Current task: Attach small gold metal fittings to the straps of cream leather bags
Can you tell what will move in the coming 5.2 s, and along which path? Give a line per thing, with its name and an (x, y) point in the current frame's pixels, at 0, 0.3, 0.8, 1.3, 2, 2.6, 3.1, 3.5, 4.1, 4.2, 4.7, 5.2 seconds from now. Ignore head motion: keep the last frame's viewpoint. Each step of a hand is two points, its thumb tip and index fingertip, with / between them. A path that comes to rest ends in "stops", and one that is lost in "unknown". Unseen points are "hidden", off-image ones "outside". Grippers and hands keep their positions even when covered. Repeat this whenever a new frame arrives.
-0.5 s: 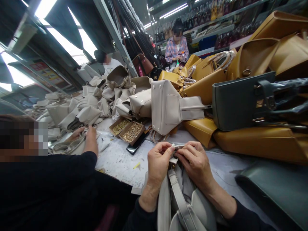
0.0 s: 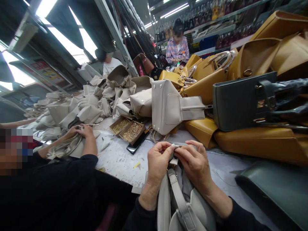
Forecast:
cream leather bag with strap: (183, 198) (183, 198) (181, 197) (181, 196) (180, 198) (180, 196) (180, 195) (181, 194) (179, 193) stops
left hand: (173, 147)/(172, 147) (173, 146)/(172, 147) (172, 146)/(171, 147) (172, 147)/(171, 146) (169, 153)/(173, 146) (170, 149)/(172, 144) (169, 148)/(171, 144) (170, 149)/(171, 145) (168, 150)/(168, 145) (168, 150)/(169, 146) (168, 152)/(166, 144) (167, 151)/(167, 144)
right hand: (178, 153)/(176, 153) (177, 153)/(175, 153) (175, 150)/(175, 152) (177, 150)/(174, 151) (175, 149)/(173, 152) (175, 148)/(174, 147) (173, 150)/(171, 146) (174, 151)/(170, 147) (171, 152)/(168, 149) stops

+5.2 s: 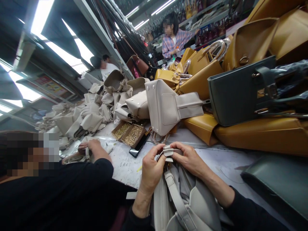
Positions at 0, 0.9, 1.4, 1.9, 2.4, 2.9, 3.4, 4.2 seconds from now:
left hand: (166, 153)/(165, 146) (167, 153)/(169, 147) (165, 156)/(166, 150) (165, 155)/(166, 149) (166, 155)/(168, 150) (165, 163)/(166, 158) (162, 161)/(166, 155) (162, 156)/(165, 149)
right hand: (171, 153)/(167, 151) (174, 154)/(169, 150) (174, 155)/(169, 153) (172, 155)/(168, 154) (171, 154)/(173, 154) (168, 167)/(168, 160) (172, 160)/(167, 154) (170, 156)/(166, 150)

